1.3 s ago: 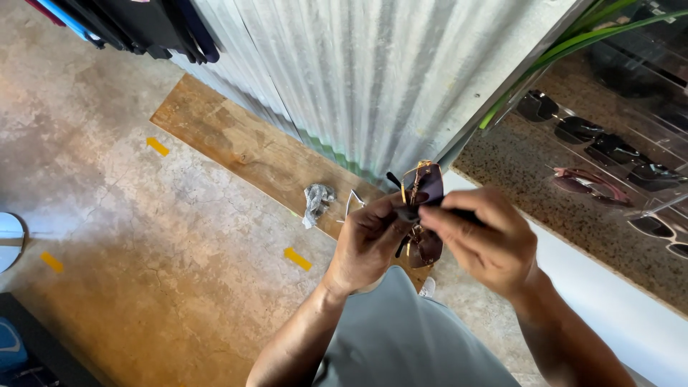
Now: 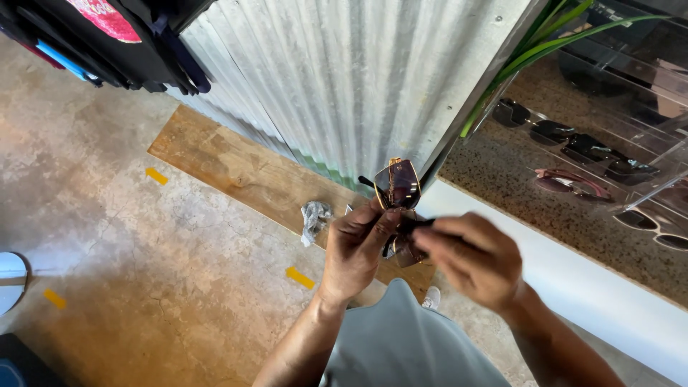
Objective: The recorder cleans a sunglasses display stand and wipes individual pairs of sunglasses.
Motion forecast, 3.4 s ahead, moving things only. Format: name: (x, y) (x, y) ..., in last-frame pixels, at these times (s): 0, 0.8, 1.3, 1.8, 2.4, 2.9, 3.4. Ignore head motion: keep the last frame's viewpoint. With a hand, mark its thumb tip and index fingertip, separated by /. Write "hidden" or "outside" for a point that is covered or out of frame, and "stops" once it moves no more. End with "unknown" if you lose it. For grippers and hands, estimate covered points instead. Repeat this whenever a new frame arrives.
gold-framed dark sunglasses: (402, 212) (369, 210) (388, 199) (413, 200) (512, 186) outside outside
black cleaning cloth: (417, 226) (472, 262) (456, 274) (469, 272) (539, 277) outside outside
left hand: (393, 215)/(405, 207) (370, 205)/(377, 191) (388, 192)/(398, 182) (413, 195)/(419, 170) (504, 187)/(521, 171) (635, 38)/(617, 13) outside
right hand: (424, 246)/(420, 238) (474, 240)/(470, 219) (448, 244)/(444, 225) (468, 238)/(464, 221) (559, 235)/(549, 230) outside outside

